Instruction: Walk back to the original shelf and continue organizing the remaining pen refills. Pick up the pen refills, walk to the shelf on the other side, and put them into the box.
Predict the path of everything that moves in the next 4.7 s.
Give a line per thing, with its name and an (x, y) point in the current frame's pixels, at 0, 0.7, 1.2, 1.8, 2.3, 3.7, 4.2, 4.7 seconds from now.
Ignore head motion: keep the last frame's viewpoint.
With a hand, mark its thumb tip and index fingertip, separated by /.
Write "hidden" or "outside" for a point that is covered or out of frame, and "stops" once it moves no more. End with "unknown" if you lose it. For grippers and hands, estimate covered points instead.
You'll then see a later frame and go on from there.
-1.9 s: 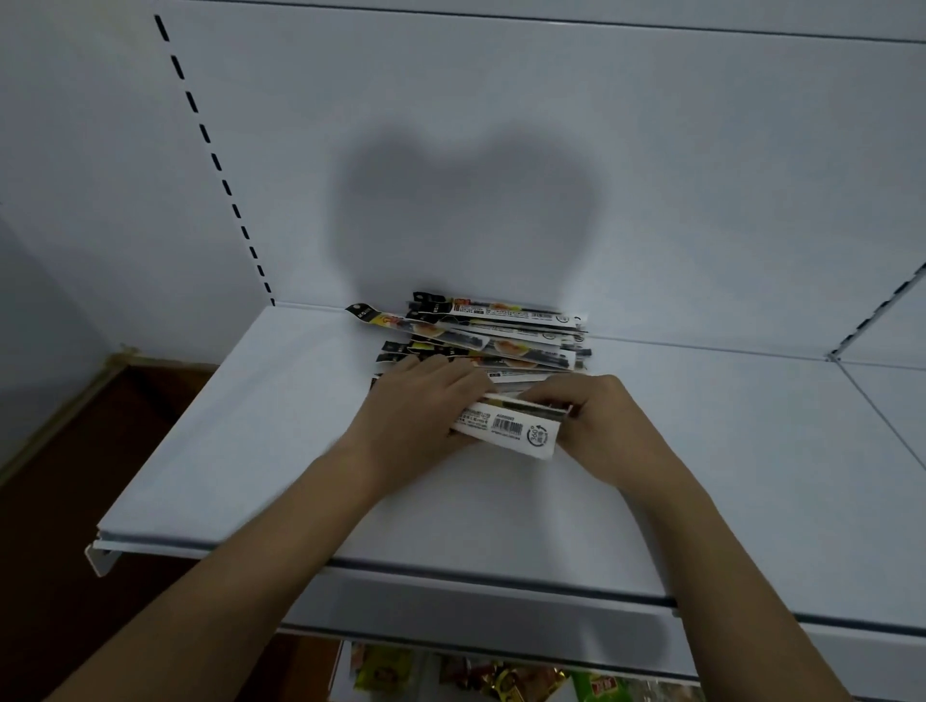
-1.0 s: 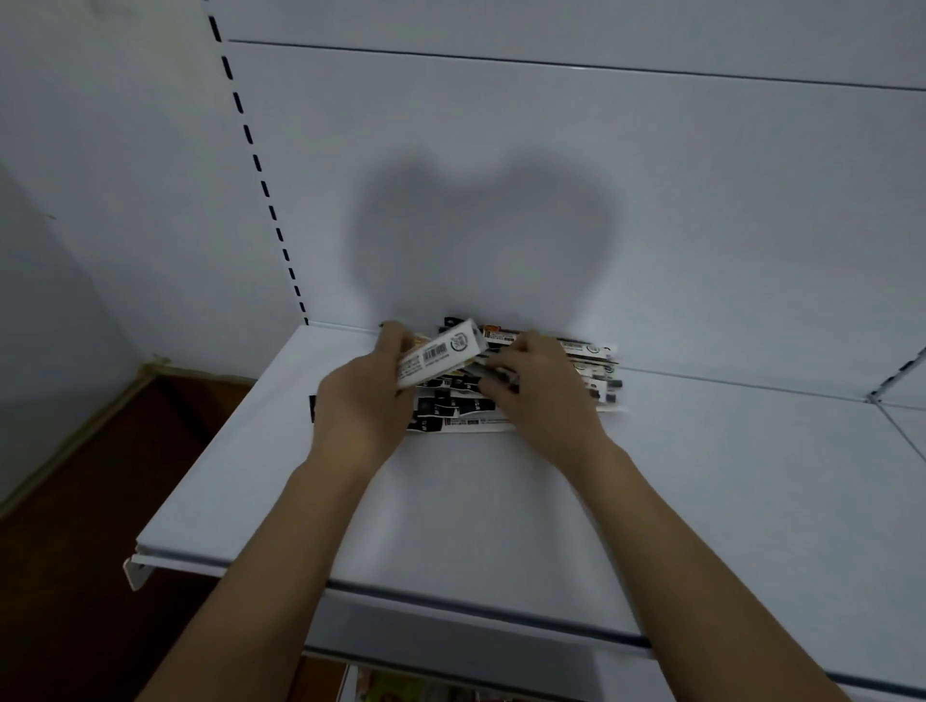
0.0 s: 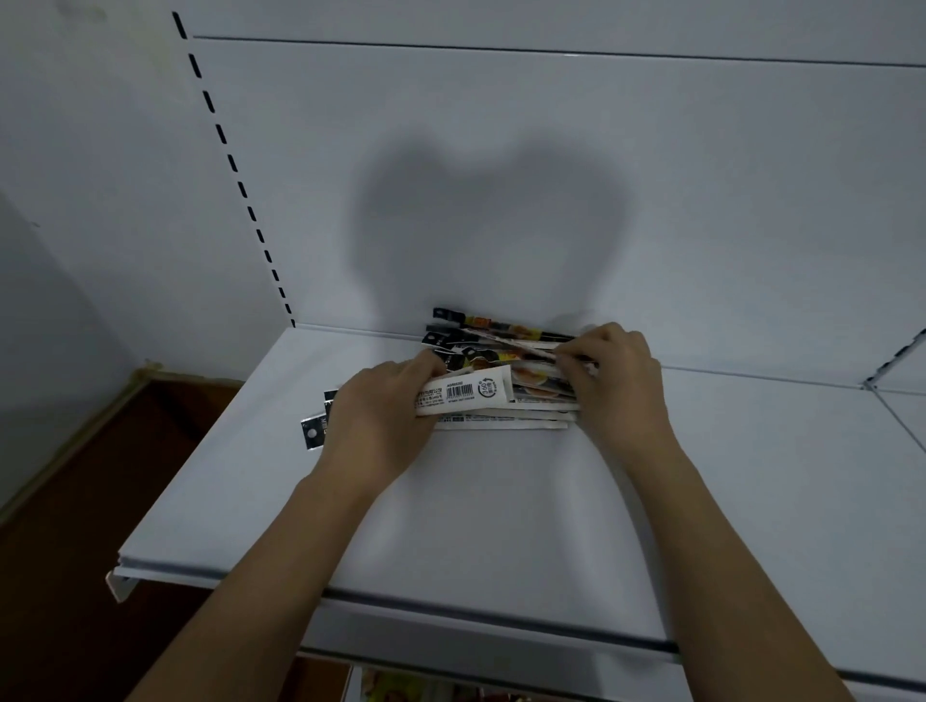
bunch of packaged pen refills: (415, 402) (448, 405) (442, 413) (812, 685) outside hidden outside outside
left hand: (424, 402)/(435, 380) (445, 417)/(465, 374) (479, 397)/(475, 402) outside outside unknown
right hand: (565, 355)/(557, 352) (524, 328)/(481, 344) (558, 330)/(513, 352) outside unknown

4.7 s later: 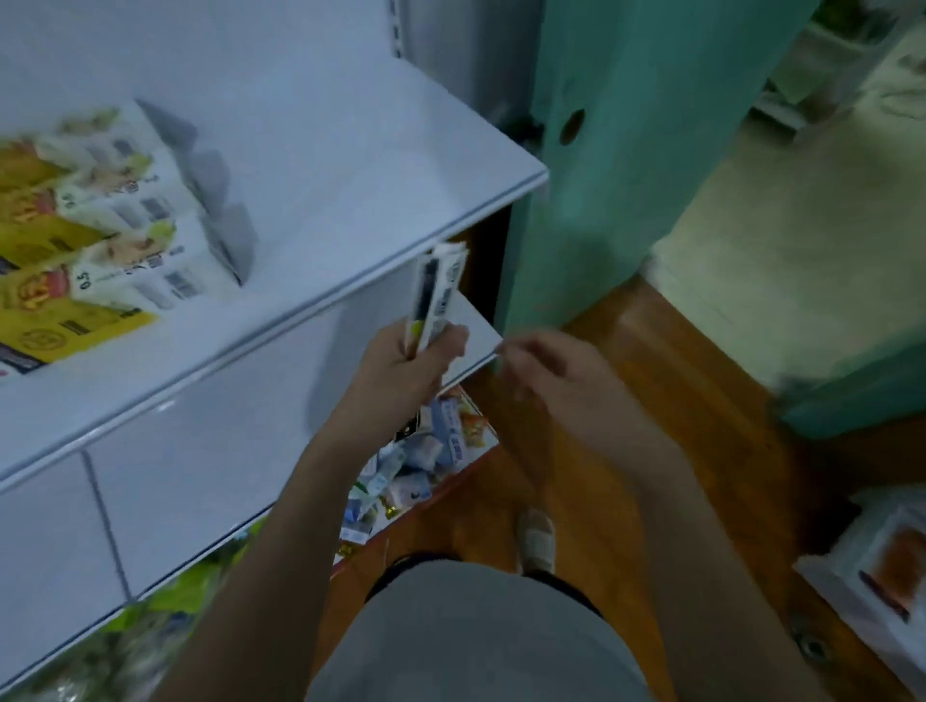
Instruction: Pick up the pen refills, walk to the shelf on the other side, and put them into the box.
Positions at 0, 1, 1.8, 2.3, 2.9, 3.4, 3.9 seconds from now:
bunch of packaged pen refills: (425, 330) outside outside outside outside hidden hidden
yellow and white refill box: (80, 214) (58, 226) outside outside outside outside (58, 217)
left hand: (461, 328)/(449, 364) outside outside outside outside outside outside
right hand: (508, 356)/(497, 359) outside outside outside outside outside (30, 269)/outside

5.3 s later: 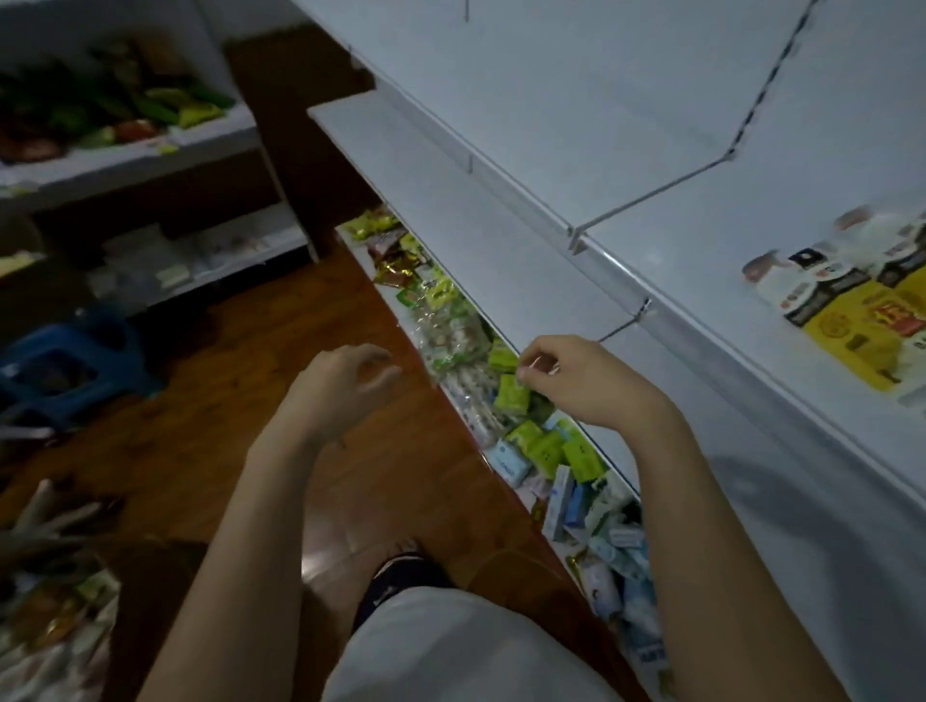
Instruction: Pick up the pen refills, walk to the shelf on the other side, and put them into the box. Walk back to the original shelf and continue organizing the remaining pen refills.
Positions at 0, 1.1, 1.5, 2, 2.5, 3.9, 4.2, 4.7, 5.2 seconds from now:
left hand: (401, 365)/(392, 351) (168, 243)/(170, 247) (137, 172)/(136, 176) (140, 111)/(146, 116) (209, 33)/(216, 36) outside outside outside outside
right hand: (518, 367)/(520, 372) (253, 215)/(264, 222) (216, 154)/(226, 161) (199, 102)/(210, 111) (235, 28)/(238, 34) outside outside outside outside

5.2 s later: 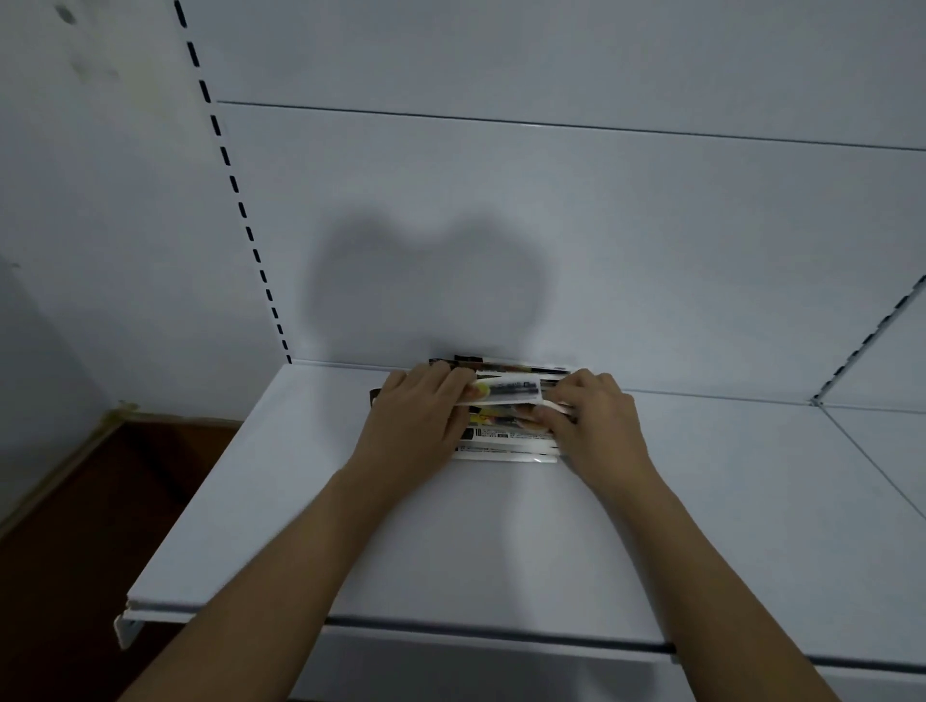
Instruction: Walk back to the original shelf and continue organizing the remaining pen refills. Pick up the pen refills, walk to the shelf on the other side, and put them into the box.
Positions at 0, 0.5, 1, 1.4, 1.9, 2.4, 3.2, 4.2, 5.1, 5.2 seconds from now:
bunch of packaged pen refills: (460, 392) (442, 393) (446, 381) (449, 389) (454, 399) (465, 400) (455, 398) (466, 408) (895, 654) outside
left hand: (458, 401)/(464, 387) (437, 377)/(447, 378) (447, 372)/(455, 359) (447, 397)/(467, 375) (447, 418)/(467, 388) (465, 423)/(480, 378) (449, 404)/(466, 380) (458, 399)/(475, 381) outside outside
right hand: (537, 404)/(539, 407) (568, 360)/(537, 360) (551, 387)/(537, 390) (573, 383)/(547, 376) (549, 413)/(542, 412) (557, 398)/(537, 390) (548, 419)/(533, 402) (509, 387)/(493, 380) outside outside

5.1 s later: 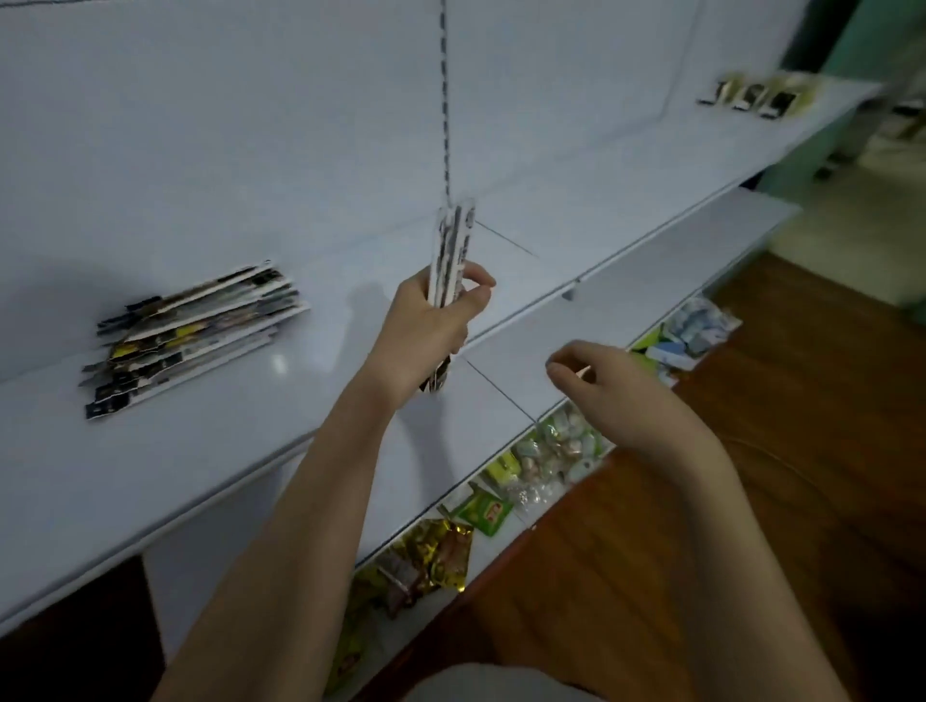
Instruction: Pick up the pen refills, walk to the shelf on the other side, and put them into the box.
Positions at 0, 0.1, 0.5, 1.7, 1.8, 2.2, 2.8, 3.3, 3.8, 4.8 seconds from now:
bunch of packaged pen refills: (447, 297) (519, 310) (704, 385) outside outside (902, 183) (908, 72) (869, 34) (800, 32) (808, 5)
yellow and white refill box: (754, 94) (754, 94) (754, 94) (754, 94) (754, 94) (754, 94) (754, 94) (754, 94) (754, 96) (778, 63)
left hand: (482, 288)/(490, 289) (552, 305)/(561, 308) (737, 378)/(741, 384) outside outside (915, 181)/(911, 185) (913, 65)/(922, 75) (884, 18)/(869, 26) (801, 22)/(797, 24) outside
right hand: (551, 361)/(545, 370) (629, 395)/(621, 402) (871, 491)/(855, 496) outside outside outside (911, 93)/(902, 92) (872, 51)/(863, 58) (788, 78)/(762, 68) (796, 59)/(785, 37)

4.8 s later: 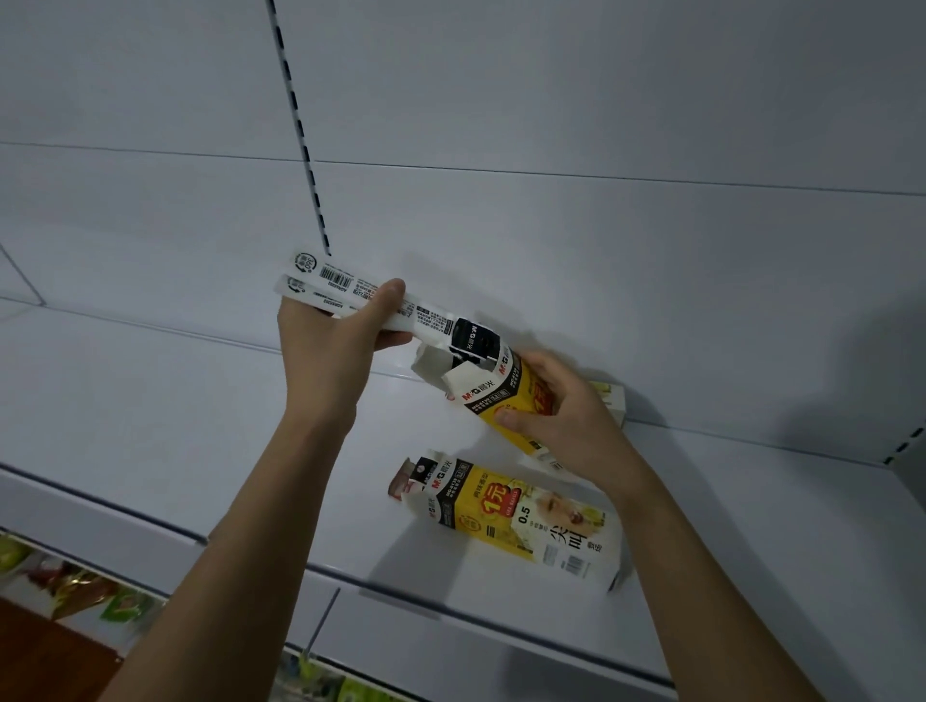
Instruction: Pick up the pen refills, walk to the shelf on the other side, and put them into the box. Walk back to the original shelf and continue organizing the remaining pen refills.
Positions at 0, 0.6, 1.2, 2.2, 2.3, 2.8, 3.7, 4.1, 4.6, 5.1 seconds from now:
bunch of packaged pen refills: (391, 310) (438, 298) (460, 338) hidden hidden hidden hidden hidden hidden hidden
yellow and white refill box: (521, 405) (526, 404) (513, 401) (508, 402) (510, 405) (527, 439) (509, 488) hidden hidden hidden
left hand: (397, 287)/(384, 293) (461, 295)/(423, 287) (475, 317)/(470, 334) (444, 346)/(449, 350) (463, 345)/(468, 361) (474, 418)/(472, 402) outside/(37, 700) outside outside outside
right hand: (497, 418)/(502, 359) (501, 414)/(508, 354) (486, 414)/(490, 358) (475, 410)/(479, 363) (473, 411)/(478, 364) (486, 447)/(487, 398) (175, 609)/(193, 599) outside outside outside

